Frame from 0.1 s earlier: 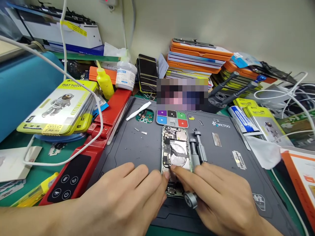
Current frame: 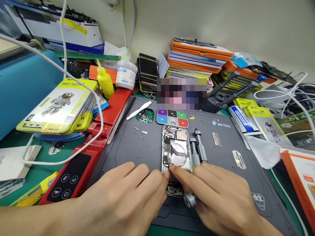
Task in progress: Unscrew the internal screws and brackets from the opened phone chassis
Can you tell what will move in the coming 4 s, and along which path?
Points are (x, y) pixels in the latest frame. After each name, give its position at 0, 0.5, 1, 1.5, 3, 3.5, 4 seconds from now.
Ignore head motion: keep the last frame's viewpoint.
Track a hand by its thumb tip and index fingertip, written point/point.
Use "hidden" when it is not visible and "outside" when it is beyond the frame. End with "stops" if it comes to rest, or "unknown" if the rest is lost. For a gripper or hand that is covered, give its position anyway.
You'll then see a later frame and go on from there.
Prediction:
dark gray precision screwdriver: (189, 199) (188, 198) (181, 202) hidden (241, 144) (231, 147) (222, 145)
silver ribbed precision screwdriver: (201, 148) (201, 148) (201, 148) (201, 148) (201, 148) (201, 148) (205, 155)
left hand: (164, 191)/(162, 186) (162, 197)/(161, 189) (166, 198)/(162, 189) (156, 187)/(167, 179) (126, 144)/(124, 147) (184, 154)/(159, 180) (187, 209)/(155, 209)

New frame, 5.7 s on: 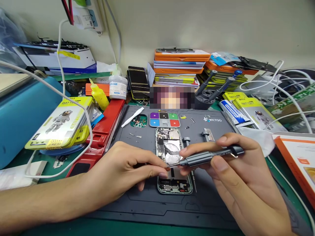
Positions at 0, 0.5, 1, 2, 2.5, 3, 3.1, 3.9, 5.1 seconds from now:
silver ribbed precision screwdriver: (202, 158) (198, 159) (192, 153) (191, 151) (193, 152) (193, 154) (193, 154) (190, 156) (188, 163)
left hand: (163, 170)/(169, 176) (164, 170)/(172, 172) (164, 172)/(173, 169) (163, 170)/(172, 164) (159, 162)/(171, 160) (159, 161)/(168, 163) (159, 161)/(168, 163) (160, 161)/(164, 165) (159, 145)/(165, 159)
right hand: (214, 154)/(220, 145) (210, 155)/(218, 150) (204, 144)/(205, 140) (200, 142)/(200, 135) (203, 148)/(209, 145) (201, 150)/(210, 152) (202, 150)/(211, 152) (200, 153)/(205, 150) (185, 167)/(182, 152)

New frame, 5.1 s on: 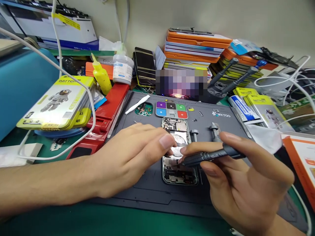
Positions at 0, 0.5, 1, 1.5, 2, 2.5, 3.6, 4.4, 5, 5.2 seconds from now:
left hand: (177, 134)/(176, 151) (180, 136)/(171, 162) (177, 135)/(169, 160) (176, 134)/(166, 160) (177, 133)/(167, 160) (179, 133)/(171, 159) (178, 133)/(169, 157) (177, 133)/(169, 153) stops
right hand: (198, 160)/(202, 144) (191, 166)/(207, 141) (206, 182)/(209, 142) (222, 186)/(204, 144) (208, 176)/(199, 149) (202, 176)/(204, 148) (204, 177)/(194, 154) (210, 172)/(192, 152) (211, 176)/(192, 158) (212, 173)/(196, 155)

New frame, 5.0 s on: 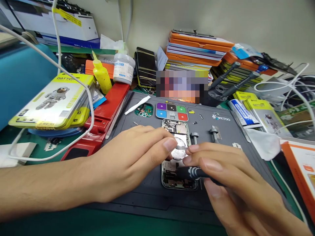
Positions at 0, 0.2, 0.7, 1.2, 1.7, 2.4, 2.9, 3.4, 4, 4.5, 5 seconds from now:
dark gray precision screwdriver: (215, 135) (215, 135) (215, 135) (215, 135) (215, 135) (215, 135) (215, 135) (220, 150) (240, 137) (201, 157) hidden
silver ribbed precision screwdriver: (193, 172) (194, 171) (184, 172) (180, 170) (200, 173) (222, 152) (210, 173) stops
left hand: (179, 138)/(170, 157) (177, 139)/(170, 156) (178, 138)/(172, 155) (177, 138)/(172, 156) (178, 140)/(171, 159) (177, 151)/(179, 160) (172, 234)/(147, 234) outside outside/(131, 235) (146, 235)/(137, 228) outside/(135, 232)
right hand: (211, 180)/(195, 163) (212, 178)/(199, 161) (211, 182)/(197, 161) (204, 176)/(192, 152) (192, 175)/(200, 153) (208, 139)/(203, 137) (205, 142)/(218, 150) (208, 149)/(211, 146) (224, 145)/(225, 130) (206, 165)/(196, 157) (216, 145)/(212, 118)

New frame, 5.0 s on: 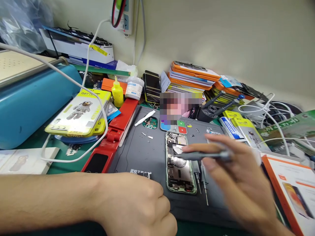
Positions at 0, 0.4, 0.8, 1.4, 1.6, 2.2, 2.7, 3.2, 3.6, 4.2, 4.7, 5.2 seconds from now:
dark gray precision screwdriver: (203, 156) (216, 160) (215, 173) (215, 173) hidden hidden hidden hidden hidden hidden hidden hidden
smooth gray precision screwdriver: (196, 168) (196, 168) (196, 166) (199, 158) (204, 152) (169, 144) (178, 141) (209, 152) (207, 154) (210, 152) (207, 152) (205, 152)
left hand: outside/(148, 226) outside outside outside outside/(145, 234) outside/(149, 228) outside/(150, 226) (183, 185)/(182, 176) (180, 168)/(182, 174) (180, 159)/(184, 164) (181, 165)/(191, 165) (180, 164)/(188, 167)
right hand: (208, 156)/(205, 136) (207, 155)/(206, 149) (192, 147)/(198, 152) (198, 140)/(200, 143) (213, 137)/(211, 136) (170, 143)/(166, 141) (183, 138)/(180, 131) (215, 140)/(213, 124) (213, 149)/(216, 131) (217, 149)/(224, 133) (214, 145)/(216, 131) (212, 146)/(212, 131)

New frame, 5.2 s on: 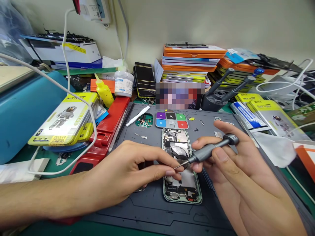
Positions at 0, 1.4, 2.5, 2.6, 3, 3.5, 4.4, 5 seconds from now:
smooth gray precision screwdriver: (206, 152) (203, 155) (202, 156) (204, 156) (214, 153) (201, 157) (173, 166) (175, 171)
left hand: (173, 169)/(185, 173) (173, 173)/(185, 178) (174, 178)/(185, 181) (175, 181)/(185, 184) (174, 176)/(189, 172) (154, 131)/(162, 138) (160, 145)/(169, 150) (159, 144)/(169, 149)
right hand: (214, 143)/(215, 123) (212, 148)/(211, 124) (207, 144)/(206, 126) (209, 146)/(210, 125) (222, 136)/(216, 119) unknown

